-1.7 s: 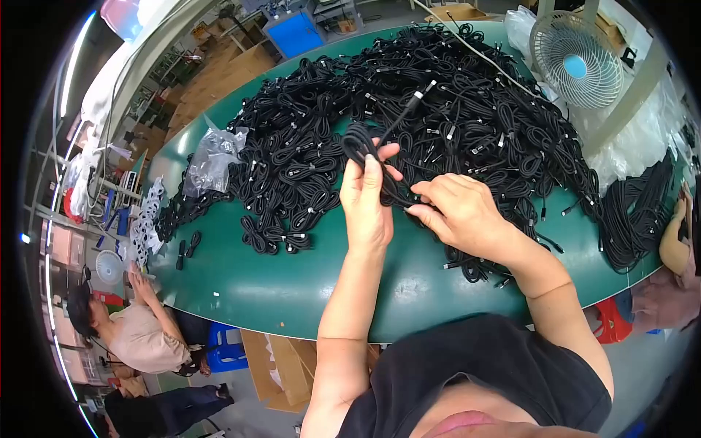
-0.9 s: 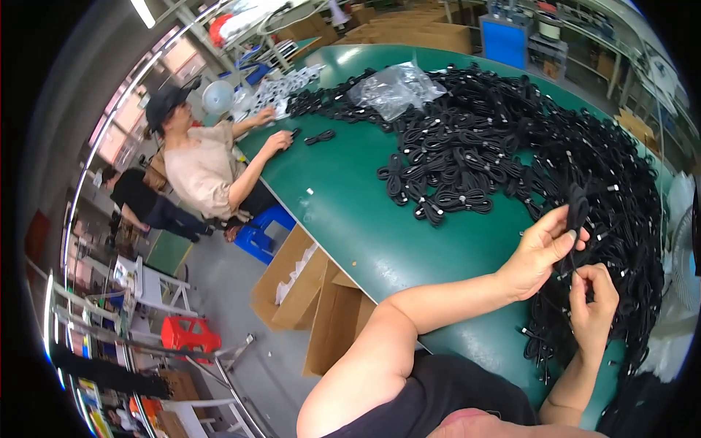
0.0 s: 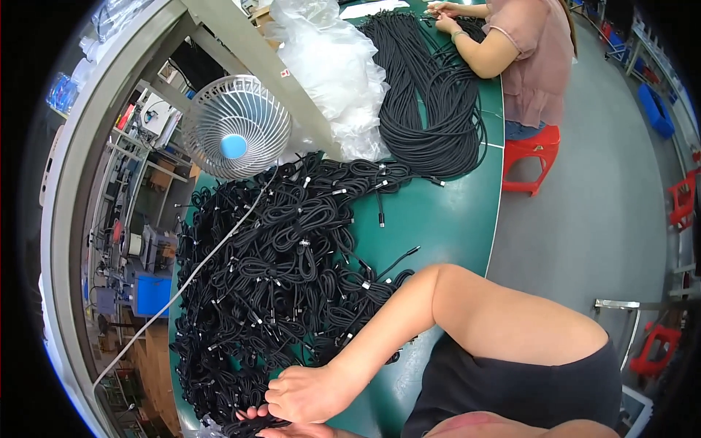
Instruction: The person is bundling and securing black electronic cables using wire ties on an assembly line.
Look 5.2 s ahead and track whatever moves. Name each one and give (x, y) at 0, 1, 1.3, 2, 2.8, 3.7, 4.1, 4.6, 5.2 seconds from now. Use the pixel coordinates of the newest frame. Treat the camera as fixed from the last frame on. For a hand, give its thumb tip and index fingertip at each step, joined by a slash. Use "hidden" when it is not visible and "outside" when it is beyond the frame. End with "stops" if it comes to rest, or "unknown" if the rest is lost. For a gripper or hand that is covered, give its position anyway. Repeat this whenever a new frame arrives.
coiled black cable bundle: (261, 423) (268, 403) (268, 404) (277, 404) (265, 406) (270, 392) (290, 386) (278, 368) (284, 365)
left hand: (257, 435)/(249, 414) (275, 414)/(261, 391) (272, 415)/(262, 390) (276, 422)/(250, 393) (271, 408)/(255, 392) (272, 400)/(271, 377) (280, 397)/(294, 368) (302, 376)/(278, 364) (293, 392)/(285, 355)
right hand: (291, 416)/(290, 406) (302, 401)/(300, 393) (306, 398)/(304, 396) (299, 396)/(263, 385) (292, 390)/(284, 387) (292, 398)/(284, 395) (256, 380)/(257, 374) (243, 361)/(238, 357) (233, 326)/(229, 337)

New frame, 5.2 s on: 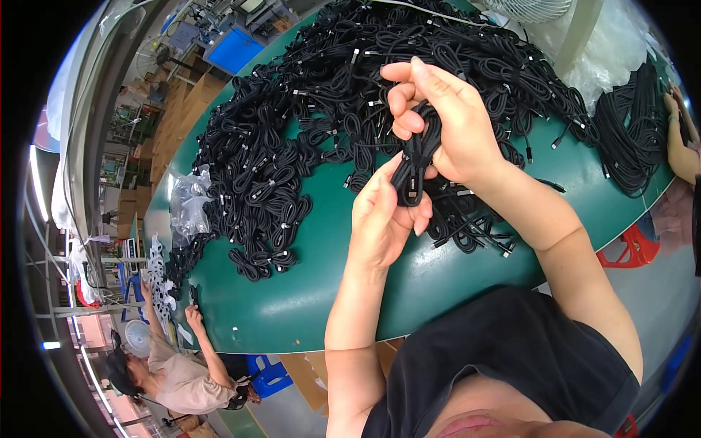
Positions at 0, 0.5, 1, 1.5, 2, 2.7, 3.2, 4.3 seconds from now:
coiled black cable bundle: (416, 157) (424, 162) (420, 158) (398, 141) (377, 173) (275, 212) hidden hidden
coiled black cable bundle: hidden hidden hidden hidden hidden (356, 145) (339, 206) (361, 238)
left hand: (393, 192)/(410, 151) (437, 193)/(429, 166) (405, 182)/(435, 170) (370, 170)/(390, 148) (379, 202)/(369, 175) (279, 235)/(289, 227) (317, 214)/(341, 198) (364, 248)/(363, 216)
right hand: (419, 67)/(384, 77) (420, 66)/(399, 93) (431, 53)/(399, 85) (400, 44)/(373, 71) (370, 76)/(349, 116) (369, 147)/(377, 139) (362, 188)/(356, 186) (402, 250)/(410, 243)

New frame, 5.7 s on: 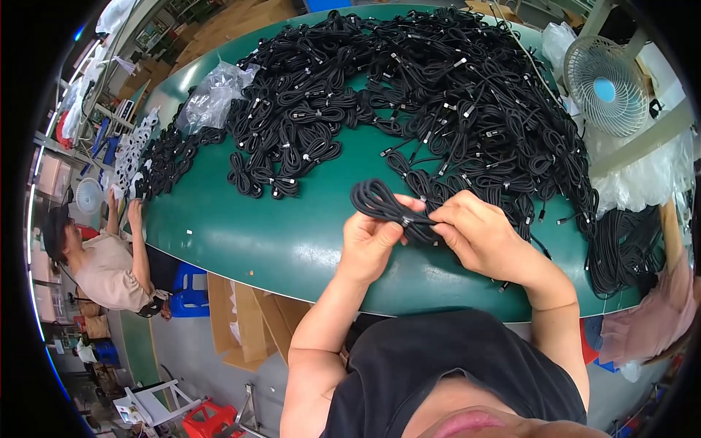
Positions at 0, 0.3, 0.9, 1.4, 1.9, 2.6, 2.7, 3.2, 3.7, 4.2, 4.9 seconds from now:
coiled black cable bundle: (399, 216) (396, 213) (409, 213) (448, 214) (453, 229) (336, 179) stops
coiled black cable bundle: hidden hidden hidden hidden hidden (408, 204) (404, 209) (397, 205) (420, 222) (437, 220) (439, 242)
left hand: (395, 224)/(405, 198) (395, 221)/(397, 197) (403, 218)/(417, 193) (431, 240)/(439, 215) (444, 259)/(444, 233) (388, 205)/(407, 207) (396, 202)/(412, 197) (392, 208)/(398, 192) (403, 215)/(433, 217) (421, 234)/(429, 217) (430, 251)/(436, 226)
right hand: (438, 239)/(438, 214) (442, 227)/(444, 217) (434, 242)/(439, 223) (467, 157)/(445, 157) (474, 155)/(452, 173) (429, 211)/(435, 207) (426, 224)/(429, 215) (436, 227)/(439, 218) (434, 221)/(443, 173) (435, 184)/(444, 190) (420, 201)/(413, 242)

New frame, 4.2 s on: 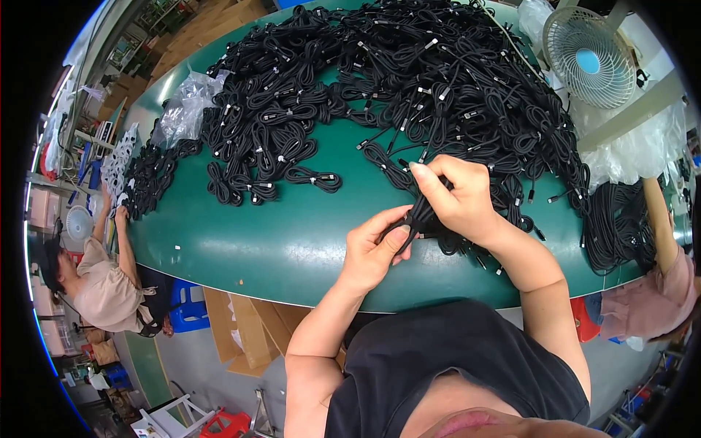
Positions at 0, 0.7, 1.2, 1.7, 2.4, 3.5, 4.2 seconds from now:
coiled black cable bundle: (419, 212) (424, 234) (391, 215) (393, 215) (391, 196) (428, 218) (428, 214)
left hand: (404, 228)/(411, 209) (415, 245)/(419, 218) (394, 217)/(387, 196) (387, 212)/(381, 200) (389, 205)/(394, 184) (420, 246)/(423, 205) (417, 232)/(426, 213)
right hand: (413, 175)/(424, 180) (400, 193)/(397, 236) (417, 230)/(419, 222) (419, 233)/(417, 219) (554, 412)/(542, 420) (433, 164)/(406, 155) (433, 148)/(408, 143)

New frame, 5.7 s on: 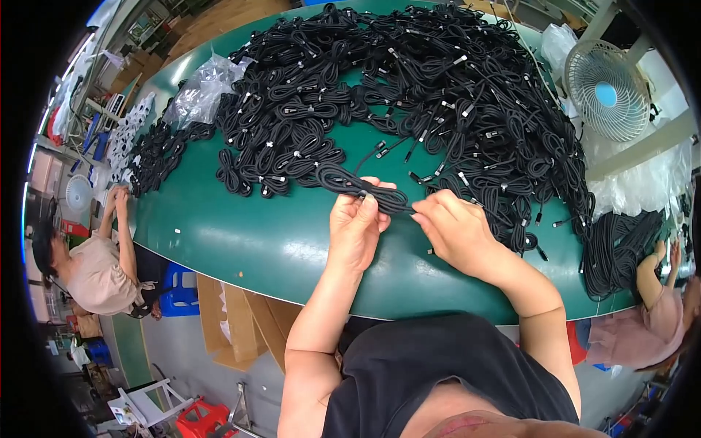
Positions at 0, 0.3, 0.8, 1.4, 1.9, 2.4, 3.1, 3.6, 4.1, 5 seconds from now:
coiled black cable bundle: (364, 189) (386, 199) (390, 201) (402, 201) (428, 213) (413, 191) (384, 211) (402, 217) (408, 219) (466, 225)
left hand: (371, 197)/(372, 180) (400, 213)/(396, 195) (402, 212)/(405, 199) (412, 217)/(420, 204) (406, 233)/(422, 203) (372, 202)/(394, 193) (391, 222)/(383, 199) (402, 225)/(408, 207) (392, 221)/(412, 202) (454, 242)/(456, 231)
right hand: (422, 220)/(420, 204) (424, 231)/(428, 224) (426, 233)/(427, 223) (421, 235)/(418, 215) (442, 175)/(438, 170) (428, 211)/(424, 191) (423, 232)/(423, 223) (428, 233)/(429, 222) (424, 242)/(430, 205) (487, 148)/(461, 169)

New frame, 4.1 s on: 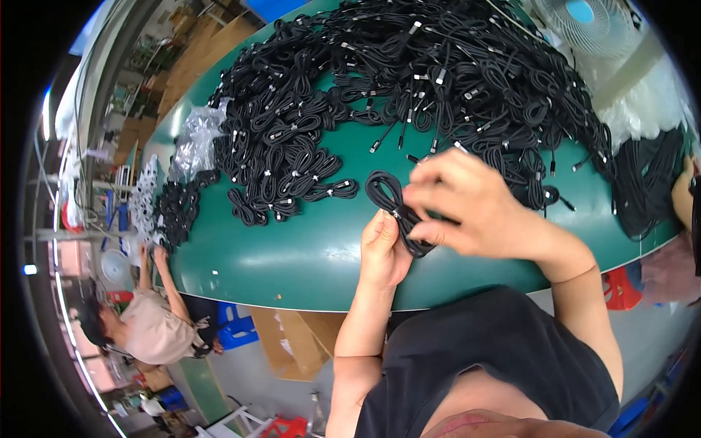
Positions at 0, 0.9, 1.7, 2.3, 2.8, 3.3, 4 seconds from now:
coiled black cable bundle: (401, 214) (464, 202) (442, 203) hidden hidden hidden hidden
coiled black cable bundle: hidden hidden hidden (366, 107) (383, 142) (393, 159) (385, 177)
left hand: (388, 219)/(408, 192) (461, 221)/(462, 207) (423, 211)/(450, 219) (375, 118)/(358, 102) (358, 147)/(356, 137) (338, 142)/(351, 128) (377, 183)/(368, 154)
right hand: (422, 233)/(416, 195) (463, 113)/(444, 144) (430, 131)/(417, 158) (442, 125)/(433, 113) (432, 154)/(424, 118) (417, 186)/(414, 155) (432, 218)/(443, 206)

